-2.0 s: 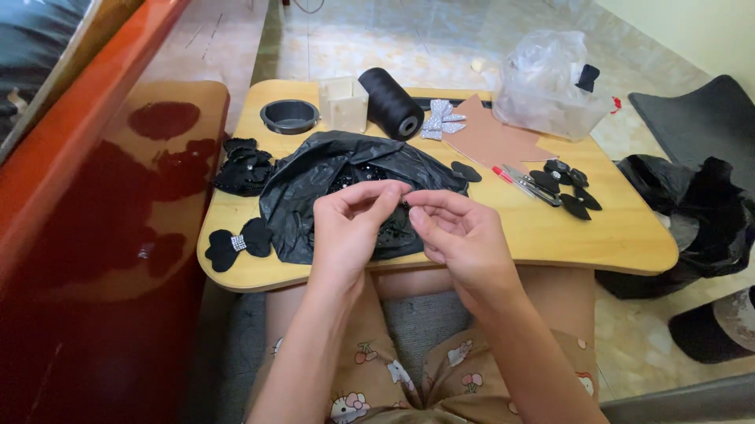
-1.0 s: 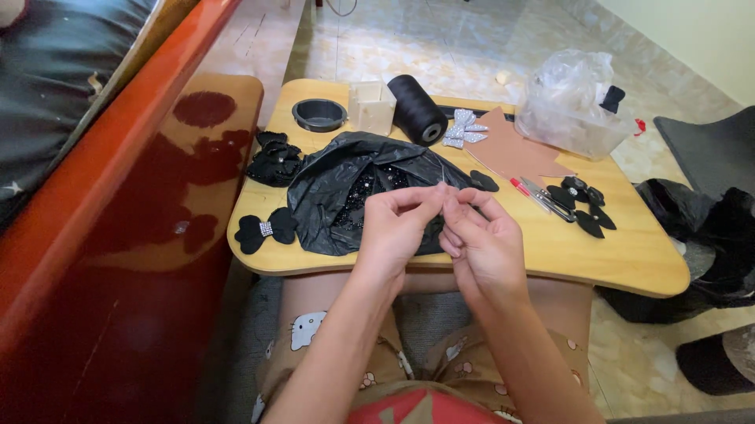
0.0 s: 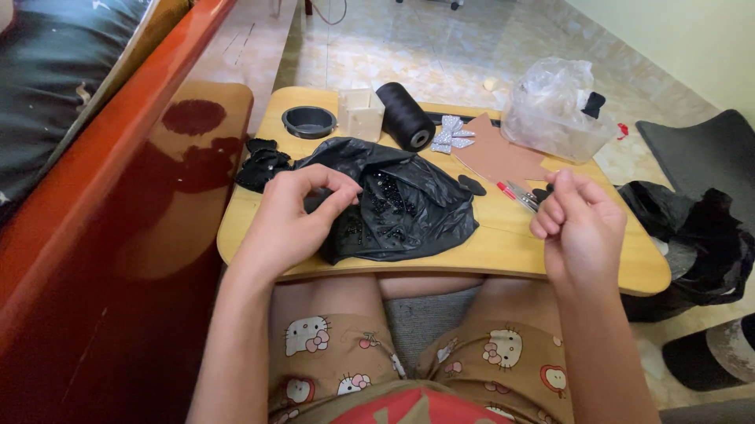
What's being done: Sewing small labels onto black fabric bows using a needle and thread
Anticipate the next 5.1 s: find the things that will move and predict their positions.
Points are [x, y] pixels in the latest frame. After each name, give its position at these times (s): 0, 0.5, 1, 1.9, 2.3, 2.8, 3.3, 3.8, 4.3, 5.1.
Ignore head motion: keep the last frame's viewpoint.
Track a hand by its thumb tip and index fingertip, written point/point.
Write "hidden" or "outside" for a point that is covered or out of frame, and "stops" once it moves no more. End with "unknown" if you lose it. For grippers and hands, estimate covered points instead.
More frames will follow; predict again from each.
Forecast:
black fabric bow with rhinestone band: [327, 230] [385, 224] [403, 241] [412, 240] [413, 238] [421, 247] [421, 245] [420, 245] [351, 225] [328, 223]
left hand: [346, 196]/[353, 196] [407, 224]/[409, 237] [408, 229]/[407, 242] [423, 220]/[426, 218] [432, 215]/[430, 210] [431, 221]/[433, 215] [431, 215]/[435, 211] [428, 213]/[434, 214] [346, 195]/[354, 191] [316, 196]/[320, 193]
right hand: [567, 174]/[551, 175] [501, 188]/[510, 167] [426, 216]/[430, 246] [446, 221]/[442, 216] [445, 211]/[440, 204] [448, 220]/[444, 211] [448, 217]/[449, 205] [446, 218]/[449, 206] [487, 203]/[485, 204] [587, 171]/[563, 179]

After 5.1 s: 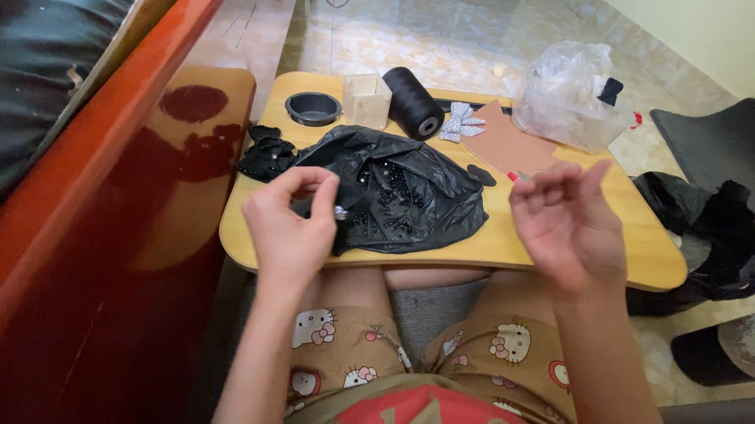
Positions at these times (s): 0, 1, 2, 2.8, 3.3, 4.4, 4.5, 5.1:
black fabric bow with rhinestone band: [340, 213] [409, 226] [419, 234] [453, 241] [390, 240] [402, 245] [407, 217] [400, 204]
sewing needle with black thread: hidden [415, 201] hidden hidden hidden hidden hidden [439, 209]
left hand: [326, 186]/[330, 182] [404, 194]/[410, 197] [415, 198]/[423, 198] [449, 222]/[456, 223] [396, 214]/[401, 209] [418, 213]/[417, 192] [382, 185]/[408, 180] [432, 200]/[426, 212]
right hand: [606, 163]/[580, 171] [426, 219]/[415, 213] [434, 209]/[425, 211] [479, 189]/[475, 194] [622, 188]/[617, 197] [436, 214]/[430, 220] [444, 208]/[442, 210] [441, 205]/[437, 216]

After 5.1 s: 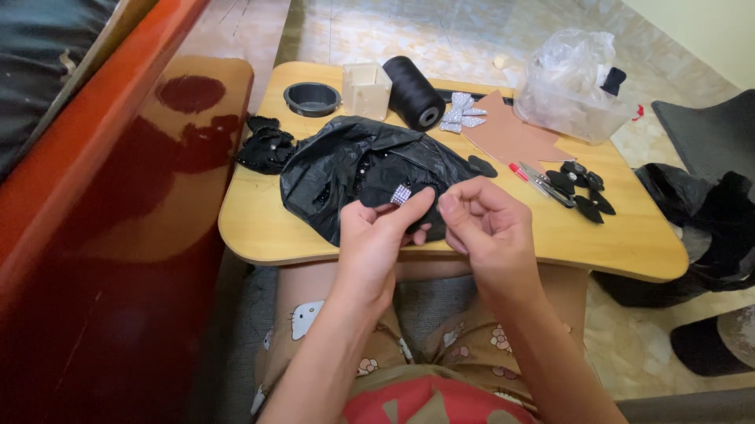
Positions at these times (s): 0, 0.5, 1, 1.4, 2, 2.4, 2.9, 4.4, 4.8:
sewing needle with black thread: [441, 200] [443, 217] [442, 216] [450, 206] [454, 205] [453, 205] [453, 206] [440, 214] hidden
right hand: [443, 196]/[439, 207] [450, 206]/[452, 218] [448, 208]/[449, 221] [480, 186]/[460, 190] [458, 197]/[456, 202] [456, 197]/[455, 201] [458, 200]/[456, 202] [443, 203]/[441, 192] [441, 205]/[436, 180]

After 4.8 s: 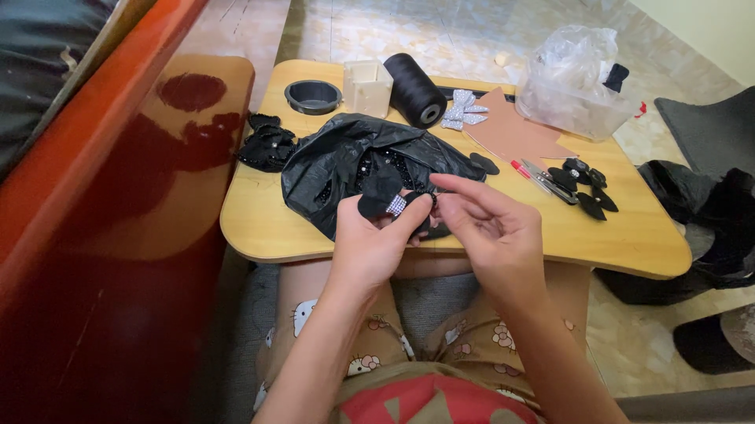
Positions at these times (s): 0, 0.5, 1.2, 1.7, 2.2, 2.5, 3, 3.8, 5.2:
black fabric bow with rhinestone band: [396, 206] [353, 198] [347, 195] [385, 210] [386, 210] [388, 210] [389, 209] [342, 190] [424, 242]
sewing needle with black thread: hidden hidden [530, 169] [434, 206] [438, 210] [438, 212] [424, 223] hidden hidden
left hand: [434, 199]/[428, 204] [372, 200]/[362, 216] [373, 190]/[374, 188] [420, 213]/[421, 214] [420, 215]/[421, 217] [423, 217]/[422, 220] [425, 212]/[425, 215] [374, 171]/[361, 158] [432, 224]/[425, 199]
right hand: [441, 203]/[436, 178] [582, 161]/[570, 159] [547, 176]/[530, 180] [447, 193]/[439, 198] [453, 194]/[448, 203] [450, 196]/[445, 206] [435, 207]/[428, 202] [436, 211]/[427, 222] [458, 230]/[460, 231]

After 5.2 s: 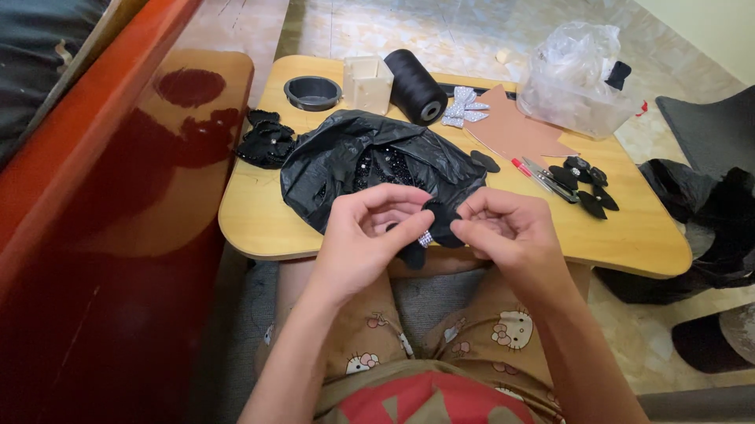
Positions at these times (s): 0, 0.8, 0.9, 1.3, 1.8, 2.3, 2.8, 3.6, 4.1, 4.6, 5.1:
black fabric bow with rhinestone band: [425, 238] [360, 229] [349, 228] [340, 232] [274, 195] [275, 180] [276, 164] stops
sewing needle with black thread: hidden hidden [557, 150] [565, 155] [476, 157] [407, 158] [398, 174] [379, 186] [376, 201] [373, 200] [381, 196]
left hand: [433, 220]/[427, 195] [361, 198]/[361, 193] [348, 197]/[349, 195] [338, 198]/[340, 202] [260, 168]/[268, 173] [258, 141]/[252, 124] [341, 172]/[345, 173] stops
right hand: [459, 226]/[462, 227] [537, 173]/[526, 174] [557, 165]/[544, 166] [571, 165]/[555, 169] [474, 164]/[471, 167] [411, 163]/[410, 156] [407, 184]/[403, 180] [387, 198]/[383, 193] [385, 209]/[380, 207] [385, 208]/[378, 205] [393, 209]/[386, 203]

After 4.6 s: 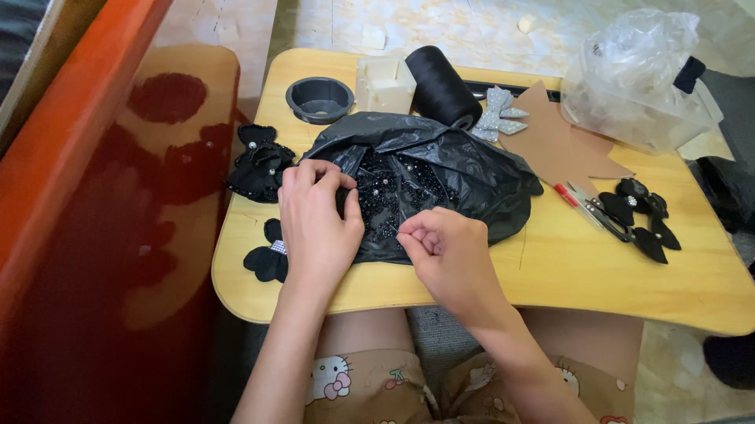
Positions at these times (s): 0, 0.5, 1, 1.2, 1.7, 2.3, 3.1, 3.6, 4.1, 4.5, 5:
sewing needle with black thread: [394, 231] [403, 227] [397, 234] [406, 222] [466, 179] [430, 204] [423, 209] stops
left hand: [352, 197]/[353, 193] [354, 197]/[353, 195] [353, 197]/[353, 195] [353, 197]/[353, 195] [455, 190]/[482, 208] [398, 219]/[410, 207] [398, 222]/[411, 218] stops
right hand: [407, 240]/[401, 238] [417, 242]/[410, 237] [410, 244]/[401, 239] [414, 239]/[410, 233] [474, 186]/[474, 175] [442, 215]/[438, 212] [438, 219]/[429, 220] [433, 223]/[427, 219] [434, 218]/[422, 210] [436, 221]/[428, 218] [434, 217]/[421, 195]

